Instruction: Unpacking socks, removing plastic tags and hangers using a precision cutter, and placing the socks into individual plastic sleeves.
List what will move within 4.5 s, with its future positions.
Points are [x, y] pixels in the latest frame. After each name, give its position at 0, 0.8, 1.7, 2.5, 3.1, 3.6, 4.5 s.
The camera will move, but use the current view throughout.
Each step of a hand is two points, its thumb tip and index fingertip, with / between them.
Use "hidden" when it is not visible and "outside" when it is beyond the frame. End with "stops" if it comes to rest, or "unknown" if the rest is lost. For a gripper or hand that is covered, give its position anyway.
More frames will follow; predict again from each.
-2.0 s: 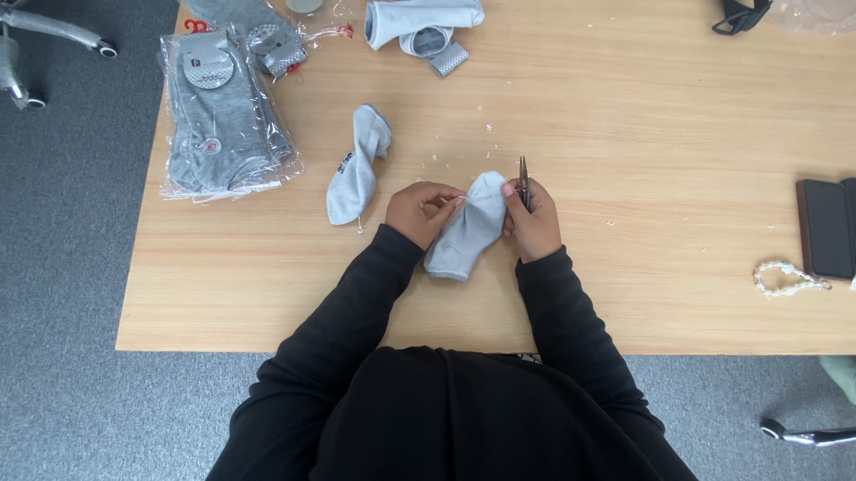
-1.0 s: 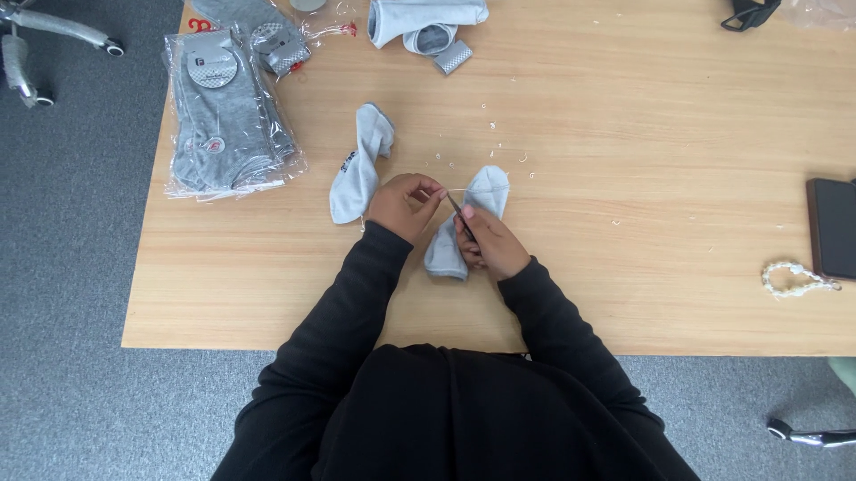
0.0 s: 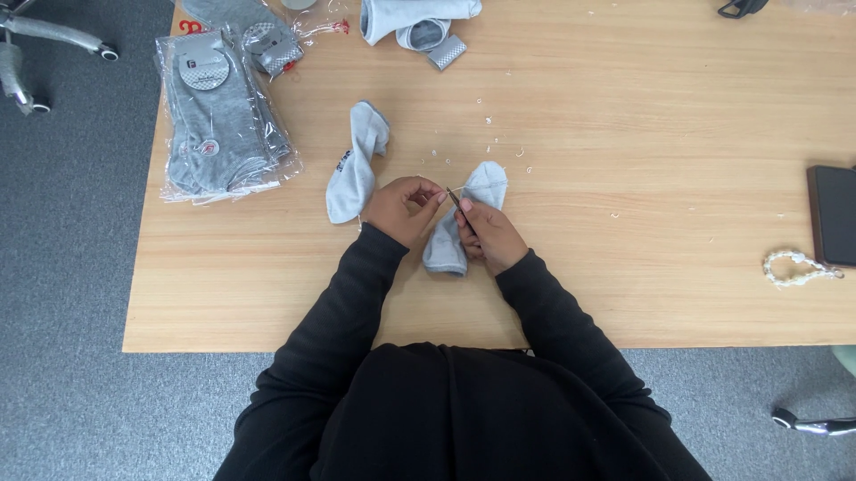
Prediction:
gray ankle sock: [460, 219] [460, 220] [477, 215] [455, 187] [457, 206] [456, 215] [449, 209]
metal thread snips: [461, 211] [463, 210] [560, 191] [561, 206] stops
left hand: [440, 197]/[441, 194] [447, 197]/[444, 197] [462, 288]/[468, 240] [453, 208]/[451, 194] [434, 204]/[425, 172] [446, 223]/[454, 187] [438, 184]/[445, 188]
right hand: [465, 198]/[458, 226] [469, 194]/[460, 225] [560, 199]/[575, 187] [464, 217]/[483, 204] [459, 228]/[451, 218] [477, 218]/[462, 207] [461, 204]/[454, 200]

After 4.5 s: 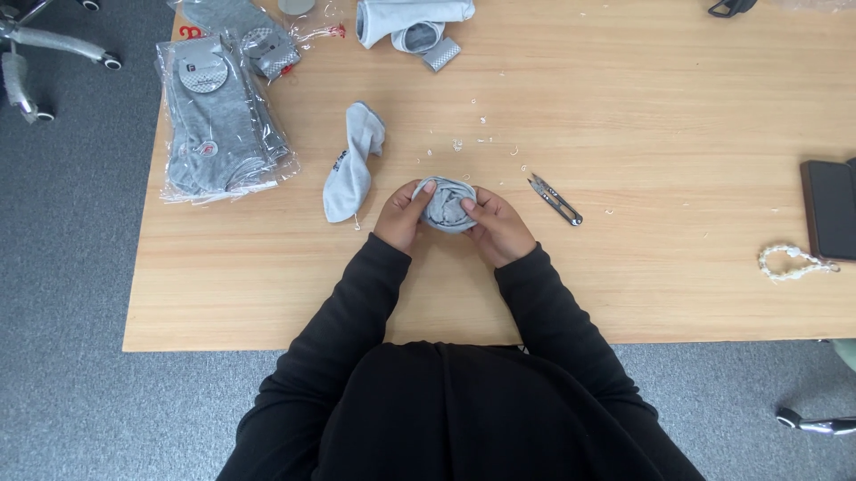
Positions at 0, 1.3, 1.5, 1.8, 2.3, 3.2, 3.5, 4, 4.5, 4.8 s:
gray ankle sock: [447, 204] [466, 193] [439, 179] [429, 182] [467, 196] [484, 181] [464, 195] [462, 194] [452, 198] [457, 207]
left hand: [435, 180]/[443, 183] [406, 177]/[412, 168] [374, 170]/[377, 158] [381, 179]/[379, 165] [415, 191]/[409, 165] [410, 186]/[414, 180] [400, 196]/[410, 194] [382, 178]/[390, 180] [407, 195]/[404, 189] [401, 183]/[394, 183]
right hand: [458, 199]/[451, 195] [543, 169]/[530, 182] [536, 173]/[528, 170] [479, 195]/[485, 174] [557, 173]/[544, 174] [566, 189]/[568, 146] [528, 186]/[535, 174] [557, 189]/[558, 158] [514, 206]/[526, 200] [524, 200]/[534, 196]

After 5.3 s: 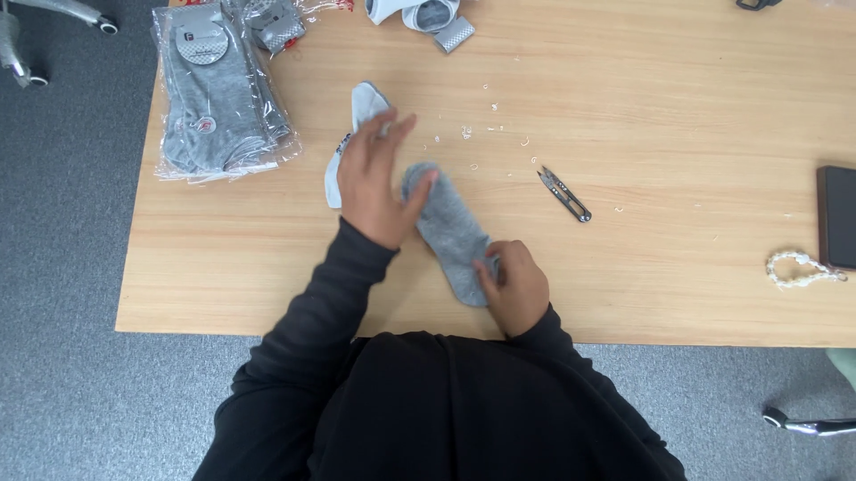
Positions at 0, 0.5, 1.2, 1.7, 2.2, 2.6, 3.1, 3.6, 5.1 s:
gray ankle sock: [452, 234] [454, 239] [451, 242] [463, 261] stops
gray ankle sock with black lettering: [356, 127] [356, 127] [356, 127] [367, 130] [482, 161] [434, 217] [429, 226] [453, 219] [450, 216]
metal thread snips: [566, 195] [566, 195] [566, 195] [566, 195] [566, 195] [566, 195] [560, 188] [544, 190] [507, 191]
left hand: [434, 163]/[417, 122] [457, 279]/[448, 192] [451, 283]/[451, 195] [378, 152]/[361, 130] [447, 185]/[437, 153] [410, 155]/[438, 145] [436, 174]/[448, 156] [445, 181]/[461, 167] [438, 174]/[439, 169]
right hand: [479, 258]/[495, 252] [473, 298]/[470, 278] [479, 275]/[480, 270] [497, 190]/[490, 172] [494, 167]/[498, 151] [457, 228]/[450, 229] [558, 190]/[578, 181] [551, 190]/[563, 185] [520, 194]/[514, 185]

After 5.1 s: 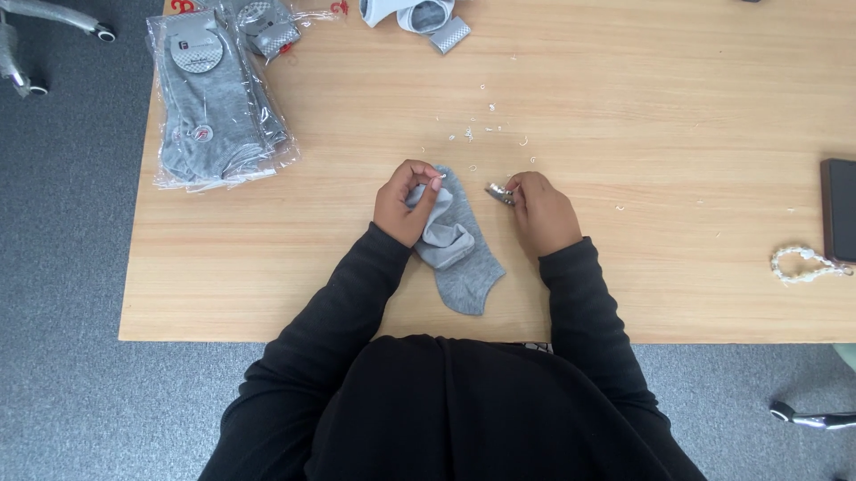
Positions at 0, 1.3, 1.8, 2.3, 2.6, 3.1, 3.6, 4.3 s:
metal thread snips: [504, 195] [466, 198] [464, 199] [468, 197] [511, 179] [491, 200] [491, 203] [478, 202]
left hand: [436, 178]/[437, 173] [446, 188]/[448, 183] [448, 190]/[450, 184] [450, 193]/[452, 187] [440, 181]/[445, 176] [442, 185]/[445, 181] [461, 206]/[459, 192] [451, 191]/[449, 185]
right hand: [520, 195]/[513, 186] [473, 196]/[461, 215] [467, 200]/[461, 216] [475, 195]/[468, 217] [513, 178]/[494, 188] [463, 206]/[462, 198] [475, 201]/[470, 206] [492, 192]/[466, 209]

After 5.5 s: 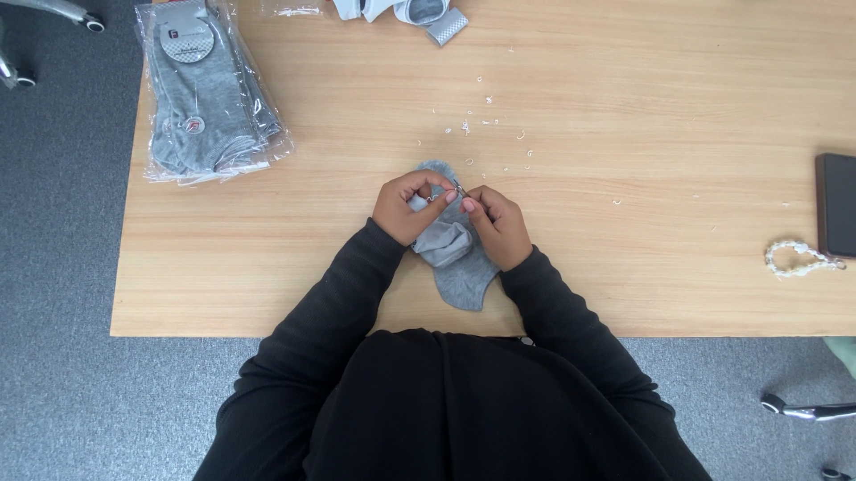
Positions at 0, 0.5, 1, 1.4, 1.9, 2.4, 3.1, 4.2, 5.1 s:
gray ankle sock with black lettering: [441, 237] [440, 235] [434, 231] [440, 233] [433, 230] [423, 195] [472, 176] [449, 199] [456, 192]
metal thread snips: [464, 195] [529, 177] [525, 194] [528, 200] [534, 215] stops
left hand: [454, 191]/[453, 186] [444, 180]/[445, 175] [418, 158]/[424, 157] [447, 172]/[446, 168] [413, 153]/[422, 151] [370, 122]/[374, 112] [458, 180]/[461, 170] [428, 144]/[437, 140] [444, 157]/[444, 161]
right hand: [467, 197]/[460, 208] [519, 176]/[532, 172] [515, 190]/[533, 184] [452, 183]/[455, 168] [516, 187]/[510, 146] [454, 221]/[447, 207] [494, 165]/[513, 140] [455, 213]/[439, 194] [464, 192]/[450, 176]

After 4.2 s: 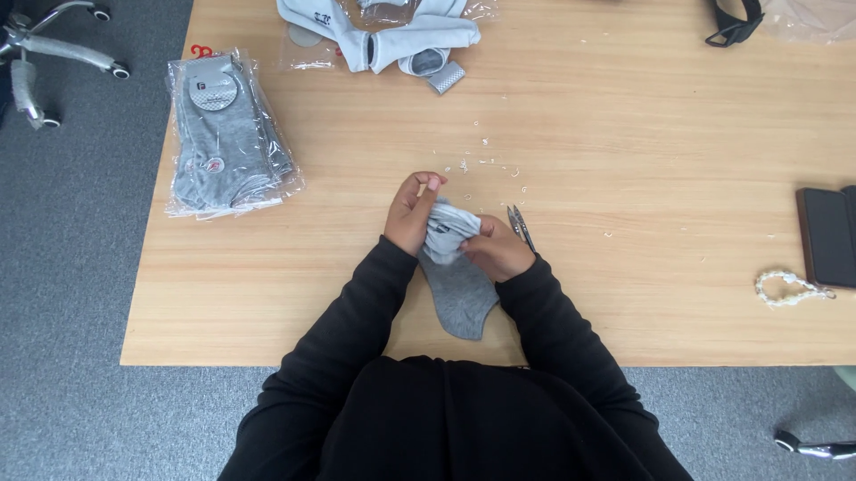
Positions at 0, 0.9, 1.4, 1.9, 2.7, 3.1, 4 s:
gray ankle sock with black lettering: [449, 230] [456, 224] [460, 199] [460, 201] [456, 207] [464, 186] [471, 190]
left hand: [430, 179]/[438, 175] [445, 191]/[445, 194] [427, 185]/[424, 178] [396, 175]/[391, 176] [378, 193]/[376, 163] [379, 175]/[352, 149] [412, 201]/[363, 153]
right hand: [456, 243]/[440, 225] [463, 223]/[450, 209] [486, 199]/[492, 197] [533, 180]/[527, 184] [544, 181]/[531, 186] [536, 182]/[543, 163] [555, 175]/[550, 167]

